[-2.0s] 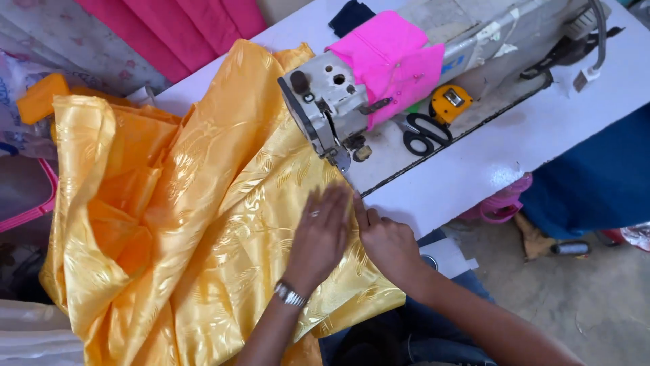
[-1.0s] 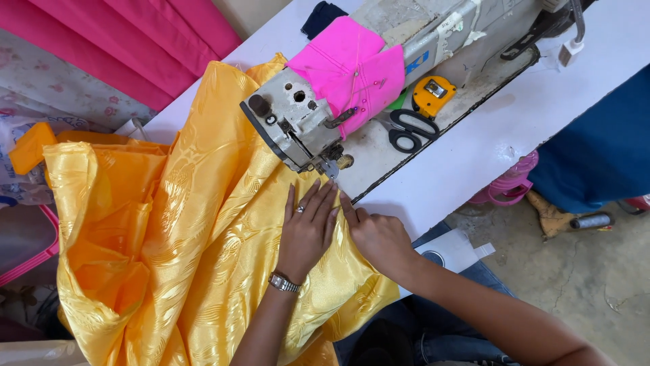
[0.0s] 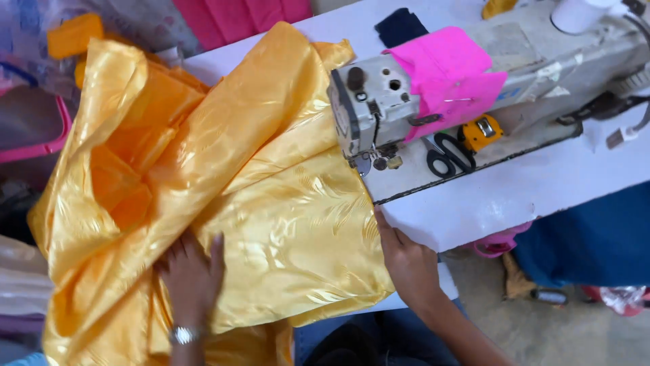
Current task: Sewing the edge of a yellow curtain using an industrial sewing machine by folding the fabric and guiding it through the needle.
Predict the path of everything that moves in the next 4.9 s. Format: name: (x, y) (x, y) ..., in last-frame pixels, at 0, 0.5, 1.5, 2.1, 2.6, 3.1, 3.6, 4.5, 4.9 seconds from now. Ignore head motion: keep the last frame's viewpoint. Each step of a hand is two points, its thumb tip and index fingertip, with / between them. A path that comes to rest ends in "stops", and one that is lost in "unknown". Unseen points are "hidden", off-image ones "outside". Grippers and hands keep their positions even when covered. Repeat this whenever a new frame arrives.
yellow satin curtain: (203, 193) (191, 222) (201, 213) (201, 227) (209, 221) (210, 220) (189, 240) (211, 227) (214, 224)
left hand: (220, 238)/(183, 221) (341, 228)/(347, 204) (346, 201)/(344, 185) (348, 198)/(344, 181) (343, 209)/(343, 184) (340, 196)/(340, 176) (229, 284)/(192, 273) (355, 227)/(351, 196) (351, 217)/(349, 186)
right hand: (395, 234)/(380, 210) (385, 238)/(370, 212) (362, 209)/(359, 191) (361, 221)/(357, 201) (363, 219)/(356, 198) (358, 198)/(351, 180) (357, 249)/(361, 221) (378, 249)/(366, 223) (373, 242)/(364, 216)

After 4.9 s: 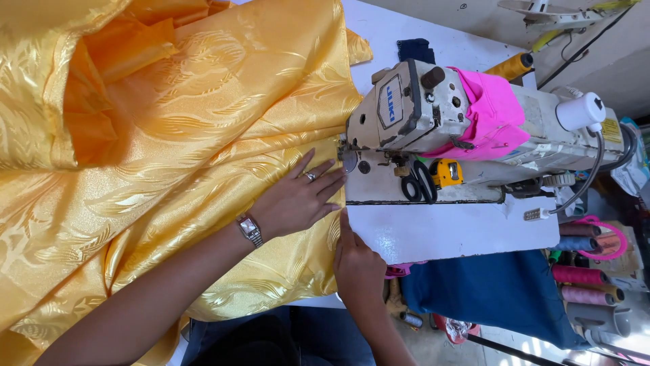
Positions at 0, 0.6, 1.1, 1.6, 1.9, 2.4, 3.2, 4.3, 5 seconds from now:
yellow satin curtain: (173, 163) (175, 157) (165, 169) (172, 168) (175, 166) (173, 166) (181, 140) (198, 136) (178, 150)
left hand: (340, 209)/(345, 178) (342, 187)/(340, 169) (350, 223)/(353, 190) (344, 218)/(346, 190) (343, 209)/(345, 181) (332, 202)/(334, 177) (248, 185)/(259, 153) (347, 220)/(359, 191) (342, 192)/(345, 171)
right hand: (341, 240)/(344, 213) (345, 221)/(344, 196) (348, 232)/(346, 218) (348, 234)/(347, 209) (347, 227)/(347, 200) (349, 222)/(347, 193) (348, 260)/(347, 228) (356, 245)/(352, 214) (343, 209)/(346, 182)

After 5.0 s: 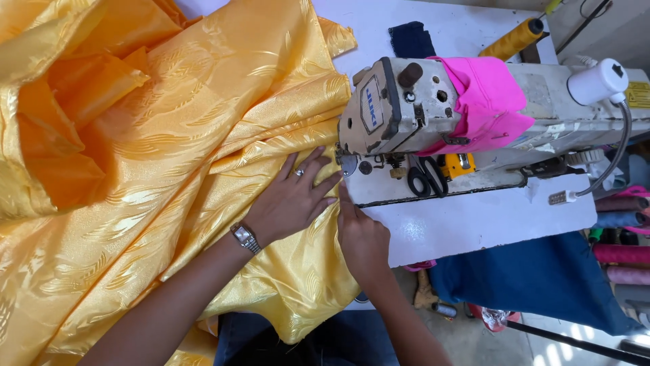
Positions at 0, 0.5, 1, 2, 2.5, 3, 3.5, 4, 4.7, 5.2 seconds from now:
yellow satin curtain: (168, 178) (171, 182) (171, 188) (164, 189) (160, 208) (171, 203) (172, 196) (178, 189) (157, 210) (157, 171)
left hand: (337, 200)/(339, 177) (335, 199)/(337, 182) (331, 197)/(333, 182) (316, 161)/(318, 140) (336, 227)/(346, 190) (339, 230)/(346, 199) (337, 215)/(338, 187) (333, 203)/(335, 177) (251, 277)/(198, 255) (134, 183)/(164, 159)
right hand: (345, 214)/(344, 186) (345, 214)/(344, 193) (345, 213)/(342, 193) (342, 201)/(339, 180) (348, 242)/(348, 234) (348, 241)/(347, 219) (347, 223)/(342, 200) (343, 207)/(340, 186) (354, 227)/(352, 213) (359, 240)/(357, 224)

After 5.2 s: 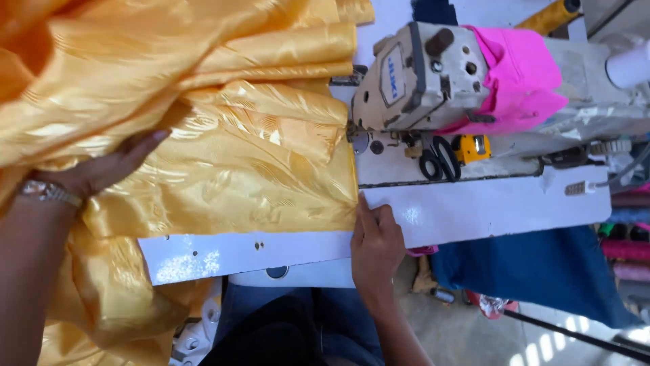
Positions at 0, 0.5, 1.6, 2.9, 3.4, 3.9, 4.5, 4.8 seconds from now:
yellow satin curtain: (162, 127) (179, 155) (238, 122) (186, 140) (186, 163) (188, 173) (193, 168) (198, 164)
left hand: (139, 140)/(170, 118) (303, 210)/(322, 185) (363, 210)/(364, 188) (360, 199)/(370, 199) (345, 197)/(365, 182) (338, 194)/(357, 180) (327, 174)/(353, 156) (328, 159)/(350, 149)
right hand: (364, 210)/(363, 194) (371, 228)/(367, 225) (374, 245)/(376, 226) (375, 224)/(385, 208) (369, 226)/(367, 207) (362, 231)/(357, 210) (346, 216)/(357, 188) (345, 204)/(355, 183)

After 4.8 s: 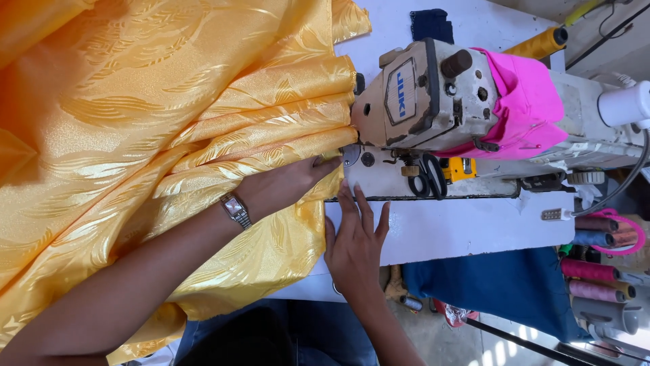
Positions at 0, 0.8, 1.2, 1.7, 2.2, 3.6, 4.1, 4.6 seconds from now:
yellow satin curtain: (162, 163) (161, 149) (146, 140) (31, 167) (66, 197) (127, 173) (132, 173) (132, 175)
left hand: (312, 167)/(336, 158) (294, 143)/(307, 118) (300, 135)/(297, 106) (216, 156)/(223, 136) (326, 242)/(350, 217) (337, 186)/(352, 172) (343, 187)/(357, 172) (345, 191)/(353, 178)
right hand: (326, 216)/(338, 194) (326, 196)/(336, 179) (328, 195)/(335, 185) (299, 229)/(320, 199) (365, 253)/(360, 234) (350, 224)/(353, 208) (352, 217)/(353, 201) (352, 216)/(350, 202)

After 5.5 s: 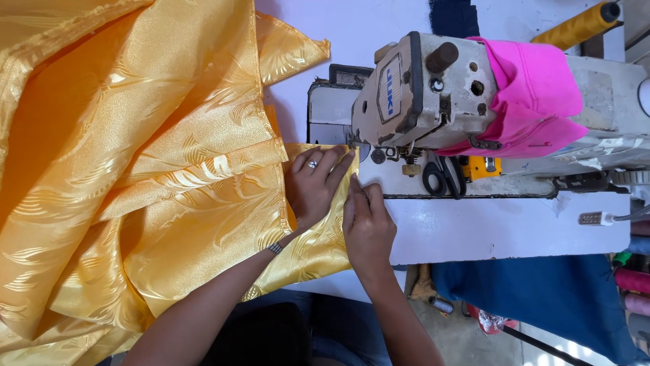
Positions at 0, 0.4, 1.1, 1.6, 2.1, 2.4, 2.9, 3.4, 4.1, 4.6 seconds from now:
yellow satin curtain: (147, 178) (155, 174) (151, 178) (150, 184) (118, 192) (69, 217) (80, 222) (101, 248) (114, 236) (141, 212)
left hand: (346, 166)/(353, 152) (344, 165)/(351, 150) (345, 164)/(349, 156) (345, 163)/(348, 156) (300, 203)/(307, 150) (202, 236)/(212, 178) (223, 237)/(217, 181) (178, 233)/(156, 186) (334, 220)/(346, 183) (343, 259)/(360, 224)
right hand: (353, 193)/(352, 179) (352, 196)/(351, 177) (350, 203)/(349, 184) (346, 205)/(347, 187) (321, 253)/(352, 226) (258, 315)/(257, 293) (283, 305)/(278, 288) (371, 338)/(359, 310) (365, 280)/(367, 261) (365, 299)/(359, 261)

